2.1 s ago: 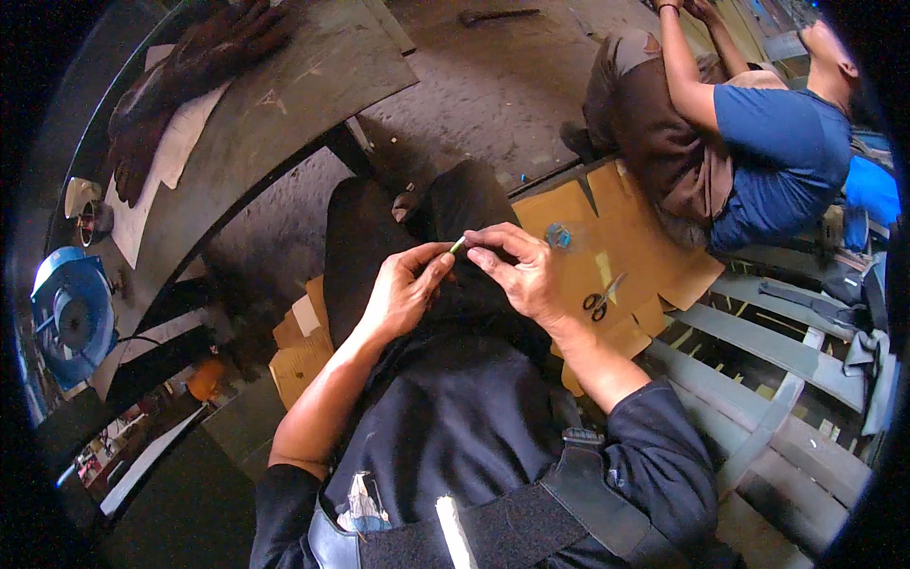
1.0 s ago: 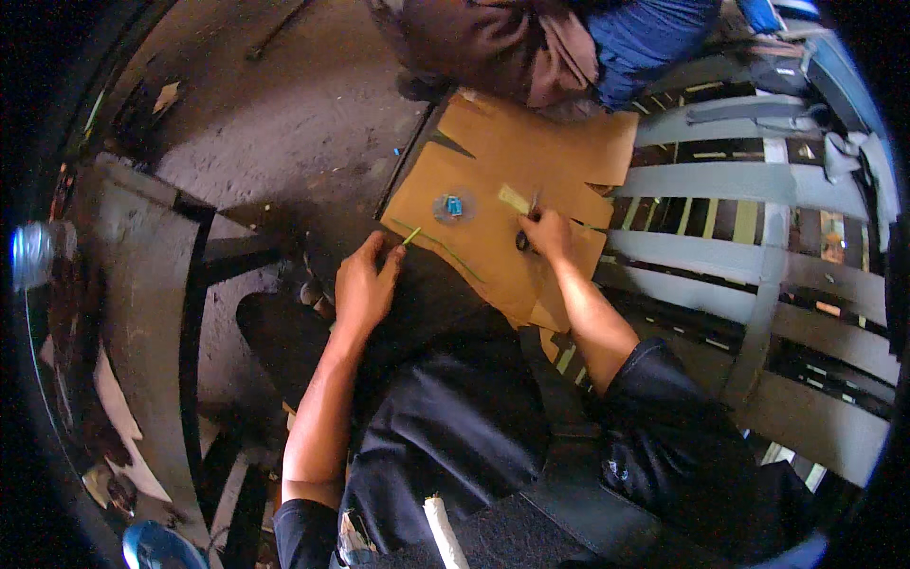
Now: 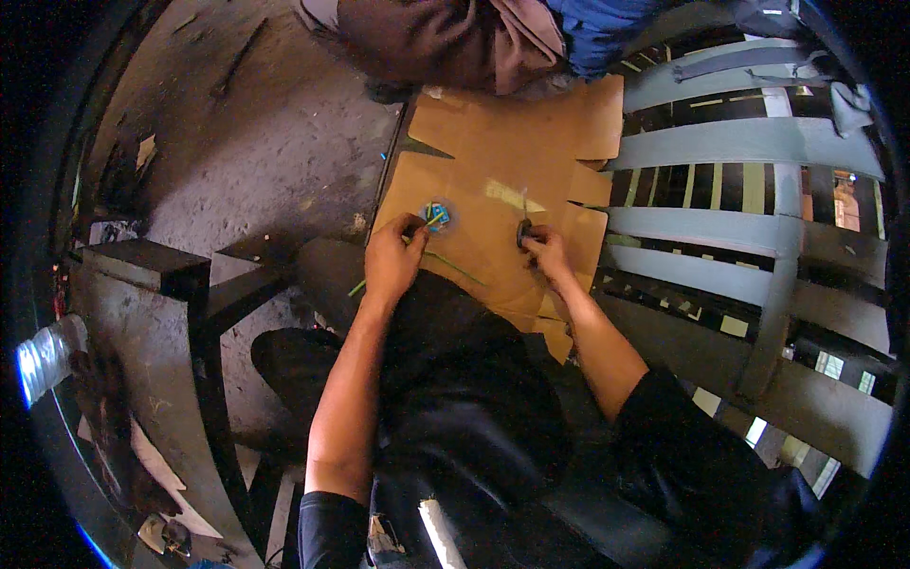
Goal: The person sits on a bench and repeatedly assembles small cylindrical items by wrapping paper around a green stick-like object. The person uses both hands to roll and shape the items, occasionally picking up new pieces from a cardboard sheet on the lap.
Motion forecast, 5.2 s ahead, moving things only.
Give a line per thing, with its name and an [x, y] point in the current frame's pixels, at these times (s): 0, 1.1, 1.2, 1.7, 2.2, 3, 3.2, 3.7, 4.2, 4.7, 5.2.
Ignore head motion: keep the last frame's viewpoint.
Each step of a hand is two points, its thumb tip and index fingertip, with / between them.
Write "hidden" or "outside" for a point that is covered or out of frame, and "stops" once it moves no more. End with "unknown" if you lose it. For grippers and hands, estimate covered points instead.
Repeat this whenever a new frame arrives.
thin green stick: [419, 229] [429, 232] [429, 231] [428, 228] [424, 226] [353, 251] [365, 227] [394, 231] [388, 226] [393, 215] [403, 212]
black-handled scissors: [525, 223] [450, 260] [450, 259] [452, 255] [454, 252] [521, 226] stops
left hand: [424, 230]/[419, 227] [429, 234]/[423, 236] [429, 232]/[422, 234] [431, 228]/[421, 232] [426, 229]/[421, 231] [370, 246]/[361, 243] [395, 223]/[386, 223] [428, 225]/[411, 222] [428, 226]/[407, 218] [410, 218]/[407, 205] [442, 225]/[418, 202]
right hand: [517, 241]/[521, 239] [449, 282]/[456, 283] [449, 281]/[455, 285] [453, 274]/[453, 281] [452, 273]/[453, 275] [444, 207]/[443, 194] [451, 213]/[440, 203] [470, 208]/[447, 206] [461, 209]/[436, 212] [468, 211]/[453, 213] [465, 214]/[448, 214]

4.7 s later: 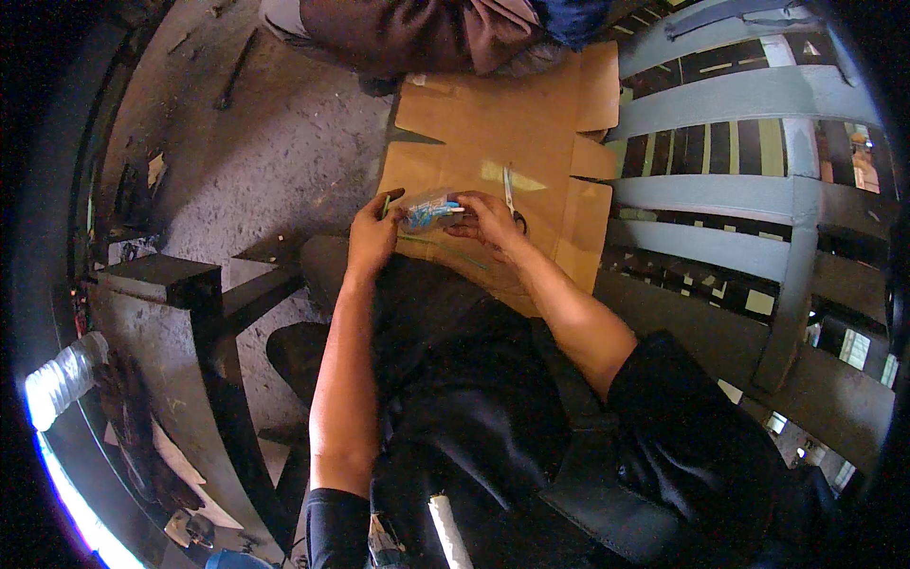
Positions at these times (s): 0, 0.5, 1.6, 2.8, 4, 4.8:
thin green stick: [385, 206] [391, 203] [375, 222] [390, 195] [326, 332] [402, 237]
small blue roll: hidden hidden hidden [416, 185] [347, 307] [420, 235]
handful of blue and white rolls: hidden hidden [487, 203] [466, 214] [450, 210] [448, 203]
left hand: [402, 208]/[399, 195] [430, 212]/[408, 191] [385, 232]/[375, 213] [412, 195]/[402, 190] [347, 317]/[344, 316] [419, 245]/[408, 229]
right hand: [461, 195]/[448, 198] [460, 198]/[444, 199] [489, 184]/[470, 187] [473, 206]/[447, 199] [443, 199]/[432, 195] [450, 192]/[447, 196]

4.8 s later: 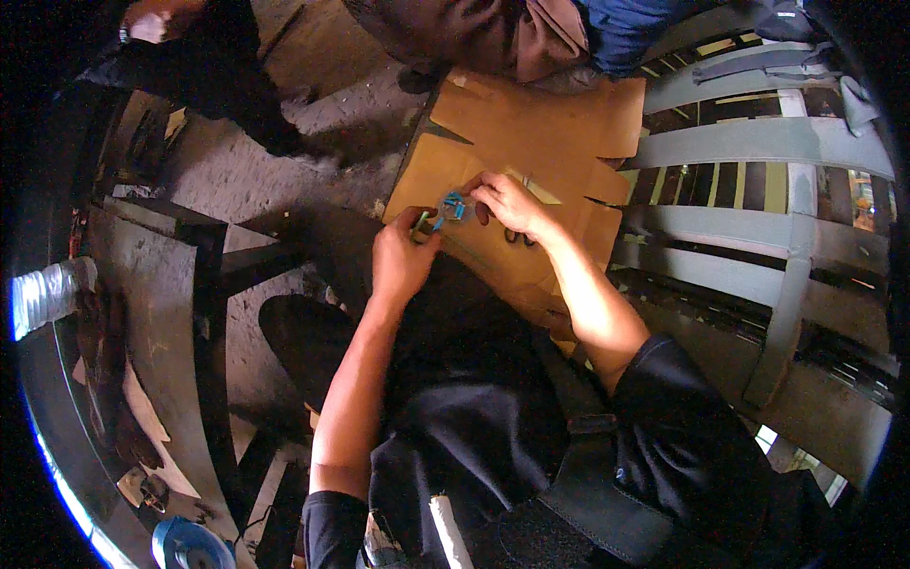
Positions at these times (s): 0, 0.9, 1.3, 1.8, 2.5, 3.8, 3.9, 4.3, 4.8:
thin green stick: [421, 222] [417, 228] [346, 301] [357, 302] [311, 357] [298, 376] [304, 372] [296, 378] [317, 367]
small white paper strip: hidden hidden hidden [425, 245] [335, 334] [322, 345] [320, 344] [322, 338] [337, 344]
handful of blue and white rolls: [468, 199] [479, 202] [478, 232] hidden hidden hidden hidden hidden hidden
left hand: [436, 233]/[428, 216] [432, 236]/[418, 220] [363, 300]/[353, 296] [389, 289]/[374, 289] [339, 344]/[331, 342] [312, 349]/[308, 338] [314, 351]/[310, 343] [320, 359]/[301, 338] [328, 355]/[321, 349]
right hand: [472, 189]/[467, 193] [470, 213]/[468, 207] [477, 234]/[480, 228] [438, 189]/[402, 212] [338, 343]/[335, 333] [326, 341]/[329, 333] [325, 335]/[328, 330] [330, 322]/[331, 313] [330, 348]/[336, 336]

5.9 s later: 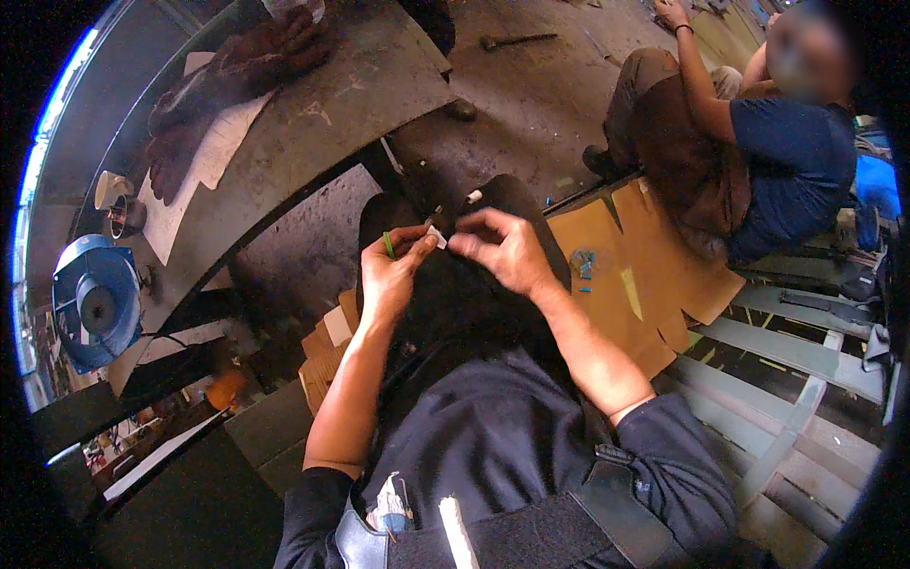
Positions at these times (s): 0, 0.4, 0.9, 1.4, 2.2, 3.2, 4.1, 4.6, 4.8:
thin green stick: [388, 246] [406, 246] [405, 247] [403, 251] [403, 262] [469, 264] [472, 260] [468, 269] [468, 269]
small white paper strip: [437, 238] [445, 239] [456, 237] [453, 240] [455, 251] [480, 255] [478, 249] hidden hidden
left hand: [431, 240]/[427, 232] [443, 244]/[434, 222] [449, 240]/[445, 232] [446, 242]/[444, 243] [451, 252]/[446, 251] [467, 275]/[460, 268] [470, 271]/[473, 272] stops
right hand: [456, 243]/[462, 230] [454, 253]/[460, 238] [459, 247]/[462, 239] [458, 250]/[457, 246] [472, 265]/[471, 242] [492, 254]/[487, 244] [482, 265]/[478, 232] [483, 272]/[479, 261] [480, 274]/[479, 264]

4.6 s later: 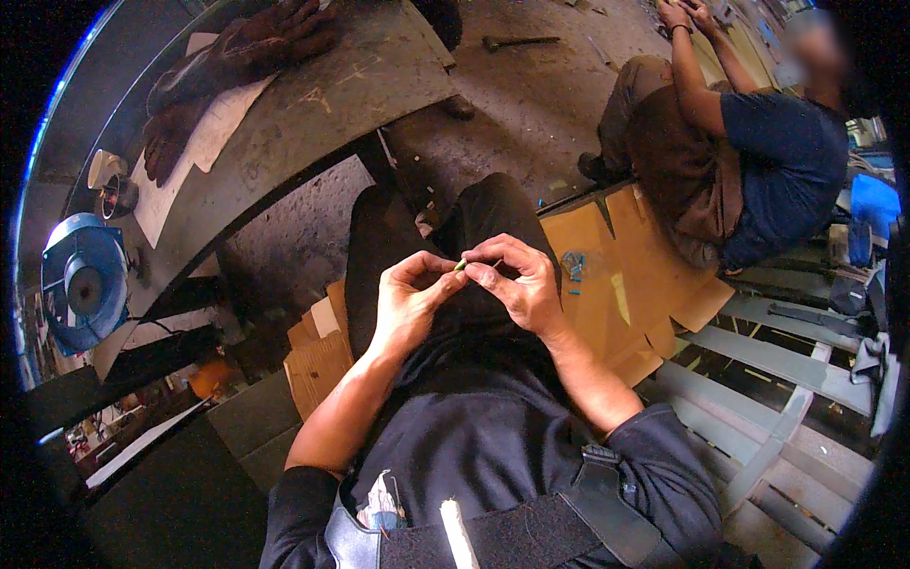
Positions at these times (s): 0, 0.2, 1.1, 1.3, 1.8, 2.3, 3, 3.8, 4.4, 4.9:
thin green stick: [461, 265] [461, 265] [452, 275] [440, 270] [444, 253] [446, 249] [457, 245] [443, 252] [430, 237] [377, 202]
small blue-wrapped paper roll: [574, 293] [574, 293] [574, 293] [574, 293] [574, 293] [574, 293] [571, 294] [467, 265] [465, 242] [454, 239]
left hand: [460, 272]/[460, 270] [461, 273]/[462, 271] [453, 268]/[449, 260] [441, 267]/[439, 258] [438, 268]/[442, 265] [438, 257]/[445, 257] [480, 270]/[480, 264] [471, 260]/[466, 254] [459, 240]/[456, 235] [405, 200]/[394, 204]
right hand: [475, 269]/[472, 257] [473, 270]/[472, 260] [622, 234]/[618, 237] [618, 264]/[621, 261] [570, 301]/[577, 291] [595, 267]/[603, 263] [571, 303]/[571, 300] [476, 269]/[464, 262] [466, 260]/[453, 250] [461, 247]/[450, 242]

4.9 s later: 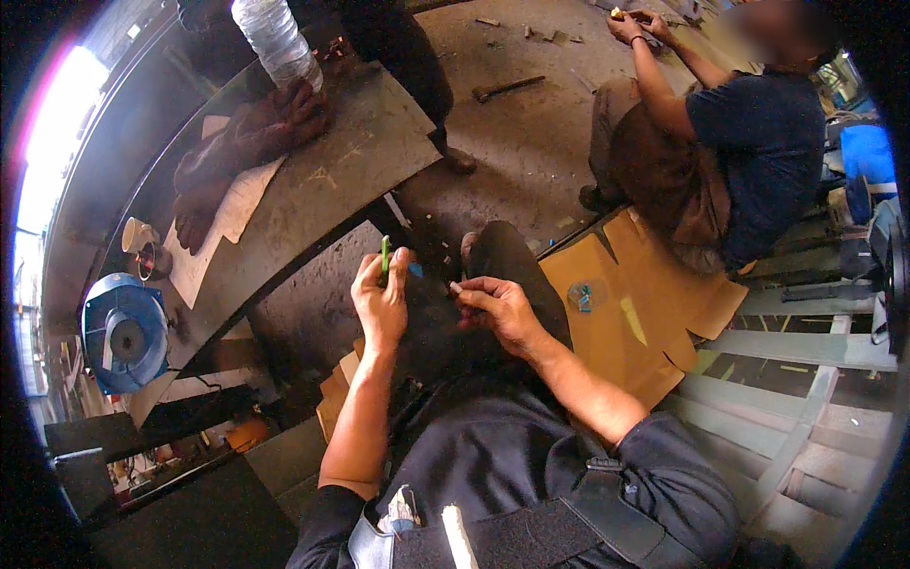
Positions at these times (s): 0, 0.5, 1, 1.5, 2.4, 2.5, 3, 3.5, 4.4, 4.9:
thin green stick: [385, 262] [414, 290] [415, 292] [456, 343] [437, 322] [427, 316] [428, 316] [389, 298] [398, 294] [465, 344]
small blue-wrapped paper roll: [456, 287] [454, 287] [457, 286] [469, 309] [466, 318] [462, 315] [461, 309] [430, 293] [447, 287] [478, 278]
left hand: [409, 258]/[400, 262] [451, 293]/[451, 284] [457, 289]/[453, 283] [451, 318]/[450, 306] [466, 327]/[457, 315] [462, 322]/[454, 311] [452, 311]/[447, 308] [427, 289]/[422, 286] [445, 292]/[441, 279] [453, 355]/[451, 347]
right hand: [463, 293]/[454, 290] [466, 295]/[457, 295] [468, 293]/[470, 288] [482, 296]/[480, 296] [470, 318]/[472, 313] [470, 315]/[473, 309] [462, 306]/[461, 309] [462, 263]/[460, 254] [456, 288]/[448, 287] [487, 284]/[479, 282]

